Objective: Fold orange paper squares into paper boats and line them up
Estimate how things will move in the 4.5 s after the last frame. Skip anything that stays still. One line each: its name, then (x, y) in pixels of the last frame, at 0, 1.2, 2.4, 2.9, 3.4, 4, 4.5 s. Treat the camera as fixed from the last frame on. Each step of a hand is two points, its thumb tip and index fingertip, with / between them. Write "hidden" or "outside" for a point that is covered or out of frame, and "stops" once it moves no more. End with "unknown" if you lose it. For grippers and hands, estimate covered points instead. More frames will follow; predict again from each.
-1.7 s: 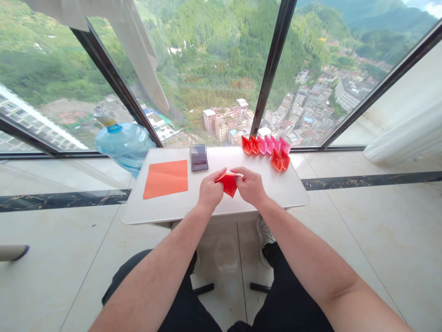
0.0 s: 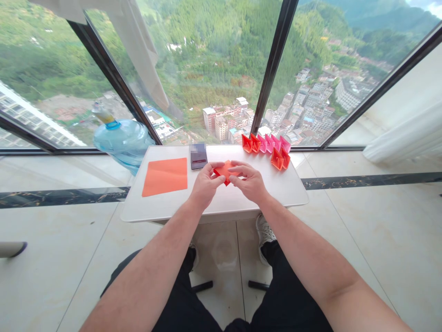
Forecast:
folded orange origami paper: (226, 171) (230, 173) (222, 179) (229, 185) (229, 188) (228, 188) (228, 184)
left hand: (227, 177)/(224, 166) (228, 183)/(228, 175) (218, 166)/(221, 168) (227, 175)/(224, 175) stops
right hand: (229, 177)/(227, 172) (229, 183)/(229, 164) (230, 177)/(229, 177) (231, 180)/(231, 180) (231, 177)/(232, 181) (231, 178)/(230, 181) (233, 179)/(228, 180)

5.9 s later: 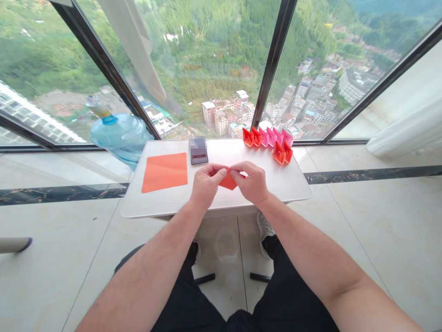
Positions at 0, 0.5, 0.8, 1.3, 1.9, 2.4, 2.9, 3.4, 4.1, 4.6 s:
folded orange origami paper: (229, 180) (230, 181) (230, 182) (225, 172) (231, 174) (234, 175) (227, 170) (225, 162) (220, 160) (221, 157)
left hand: (228, 170)/(227, 170) (228, 171)/(229, 171) (227, 172)/(228, 173) (220, 163)/(218, 166) (222, 169)/(219, 171) (223, 172)/(220, 173) (217, 168)/(215, 170) (217, 166)/(213, 167) (215, 169)/(214, 169) (215, 167)/(212, 166)
right hand: (234, 171)/(229, 172) (233, 172)/(230, 173) (233, 172)/(229, 174) (230, 174)/(231, 172) (234, 166)/(236, 170) (239, 161)/(239, 167) (235, 167)/(238, 173) (223, 175)/(225, 170) (227, 173)/(230, 160) (225, 168)/(233, 160)

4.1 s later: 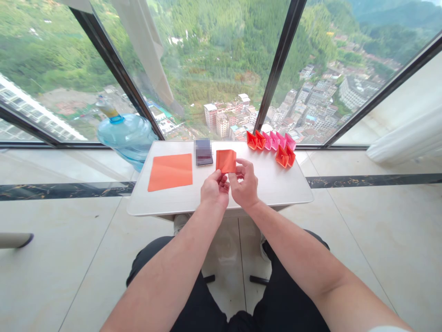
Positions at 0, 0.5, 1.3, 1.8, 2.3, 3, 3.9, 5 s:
folded orange origami paper: (226, 161) (226, 159) (229, 161) (236, 165) (232, 176) (233, 187) stops
left hand: (220, 171)/(219, 170) (220, 168)/(218, 167) (221, 169)/(219, 168) (230, 172)/(227, 172) (232, 167)/(227, 170) (229, 187)/(228, 184) (225, 192)/(230, 192) (227, 187)/(228, 190)
right hand: (232, 174)/(236, 161) (230, 169)/(238, 162) (241, 159)/(240, 164) (240, 162)/(241, 167) (233, 172)/(236, 175) (239, 182)/(240, 180) (243, 189)/(239, 191) (244, 185)/(240, 186)

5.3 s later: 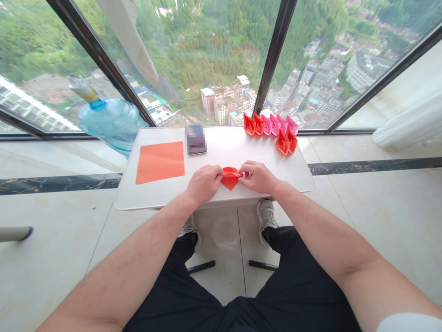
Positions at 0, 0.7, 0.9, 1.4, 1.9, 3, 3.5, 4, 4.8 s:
left hand: (221, 175)/(222, 178) (217, 178)/(220, 178) (217, 177)/(220, 180) (218, 177)/(220, 178) (218, 175)/(221, 177) (217, 170)/(220, 167) (219, 172)/(223, 175) (215, 179)/(223, 177) (218, 186)/(229, 175)

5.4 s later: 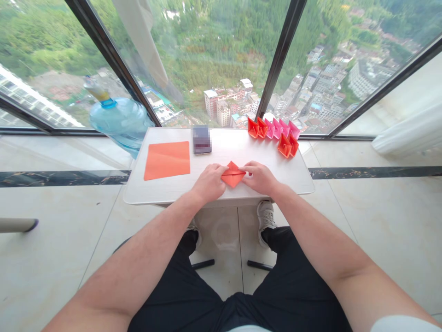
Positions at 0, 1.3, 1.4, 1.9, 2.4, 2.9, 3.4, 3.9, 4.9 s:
folded orange origami paper: (233, 174) (237, 162) (237, 163) (234, 167) (233, 168) (237, 170) (238, 172) (238, 173) (235, 165)
left hand: (221, 182)/(230, 170) (227, 166)/(230, 162) (225, 166)/(230, 163) (223, 163)/(224, 160) (222, 164)/(221, 162) (234, 166)/(228, 158) (235, 165)/(232, 164) (233, 165)/(231, 165) (230, 162)/(228, 164)
right hand: (244, 178)/(237, 171) (244, 163)/(242, 164) (244, 164)/(241, 165) (243, 167)/(238, 162) (246, 170)/(241, 169) (240, 168)/(239, 163) (239, 168)/(239, 169) (239, 169)/(238, 171) (240, 164)/(240, 162)

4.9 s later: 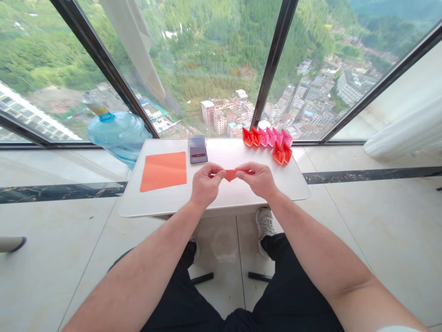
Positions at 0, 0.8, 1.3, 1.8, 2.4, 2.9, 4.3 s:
folded orange origami paper: (231, 174) (232, 179) (232, 181) (228, 170) (227, 167) stops
left hand: (225, 171)/(224, 173) (226, 176)/(228, 179) (232, 179)/(234, 176) (231, 176)/(233, 165) (231, 173)/(232, 161) (236, 176)/(235, 164) (227, 170)/(229, 165)
right hand: (236, 173)/(236, 171) (238, 174)/(237, 175) (238, 172)/(237, 174) (240, 170)/(240, 162) (235, 178)/(235, 169) (235, 176)/(235, 172) (233, 180)/(227, 179)

